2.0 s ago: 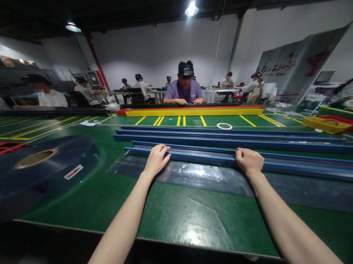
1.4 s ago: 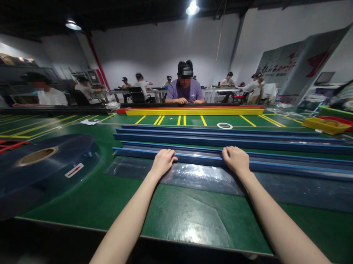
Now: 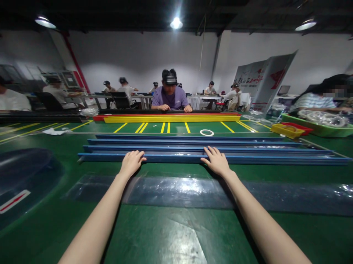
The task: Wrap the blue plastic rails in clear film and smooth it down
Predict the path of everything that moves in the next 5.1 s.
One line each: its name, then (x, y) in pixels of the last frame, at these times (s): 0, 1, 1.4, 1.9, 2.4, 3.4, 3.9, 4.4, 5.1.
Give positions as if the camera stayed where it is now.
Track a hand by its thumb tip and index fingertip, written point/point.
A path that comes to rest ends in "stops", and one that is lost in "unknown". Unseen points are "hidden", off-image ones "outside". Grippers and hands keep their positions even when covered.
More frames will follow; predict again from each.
long blue plastic rail: (196, 157) (191, 154) stops
long blue plastic rail: (197, 139) (197, 139) (197, 139) (197, 139) (197, 139) (190, 138) (187, 134) (198, 147) (198, 164)
left hand: (146, 158)/(144, 158) (138, 157)/(136, 156) (137, 155)/(135, 155) (160, 137)/(160, 137) (175, 136)/(171, 134) (177, 137)/(171, 133) (179, 135)/(173, 123) (199, 152)/(189, 135) (202, 169)/(188, 158)
right hand: (202, 158)/(205, 148) (193, 155)/(195, 145) (191, 154)/(193, 144) (191, 140)/(192, 136) (187, 138)/(190, 134) (184, 137)/(189, 134) (191, 135)/(195, 124) (215, 152)/(219, 137) (215, 168)/(219, 158)

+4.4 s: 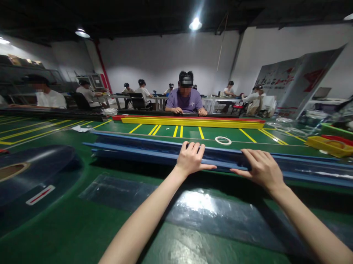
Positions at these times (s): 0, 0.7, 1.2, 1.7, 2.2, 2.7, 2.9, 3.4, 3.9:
long blue plastic rail: (212, 158) (212, 178) (201, 175) (201, 176) (200, 173) (188, 174) (186, 175) (181, 172) (167, 169)
left hand: (216, 167)/(204, 146) (218, 187)/(201, 170) (201, 181)/(188, 167) (201, 183)/(188, 170) (193, 177)/(183, 163) (183, 176)/(176, 163) (171, 174)/(167, 161) (152, 169)/(151, 158) (188, 166)/(188, 166)
right hand: (234, 168)/(239, 150) (233, 186)/(238, 174) (215, 181)/(222, 173) (215, 183)/(222, 174) (206, 178)/(215, 170) (202, 180)/(206, 166) (206, 179)/(208, 166) (242, 176)/(243, 177) (206, 172)/(209, 175)

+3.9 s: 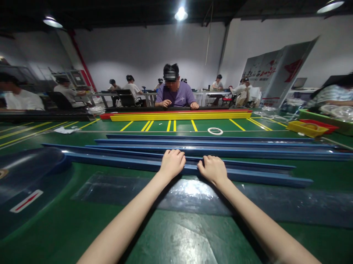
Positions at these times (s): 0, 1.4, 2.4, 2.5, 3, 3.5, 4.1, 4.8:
long blue plastic rail: (163, 161) (133, 161) (121, 161) (120, 161) (124, 163) stops
clear plastic film strip: (205, 197) (205, 197) (205, 197) (205, 197) (205, 197) (211, 196) (210, 195) (211, 176)
left hand: (184, 156)/(184, 157) (166, 161)/(167, 155) (171, 163)/(171, 157) (171, 163)/(171, 157) (187, 183)/(179, 181) (181, 197)/(177, 183) (182, 195)/(178, 184) (177, 171)/(183, 162)
right hand: (201, 160)/(204, 163) (237, 163)/(235, 164) (218, 163)/(221, 165) (219, 163)/(220, 164) (212, 176)/(212, 176) (205, 200)/(207, 187) (205, 198)/(211, 188) (216, 171)/(215, 171)

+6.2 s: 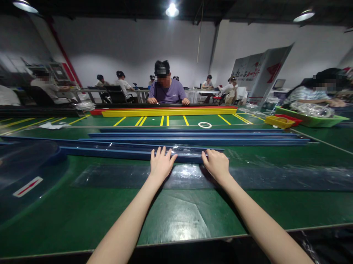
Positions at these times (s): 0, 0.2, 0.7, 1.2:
left hand: (177, 156)/(172, 150) (181, 159)/(179, 151) (183, 160)/(182, 154) (182, 159)/(181, 153)
right hand: (203, 153)/(206, 157) (195, 157)/(200, 158) (198, 155)/(199, 153) (195, 159)/(194, 158)

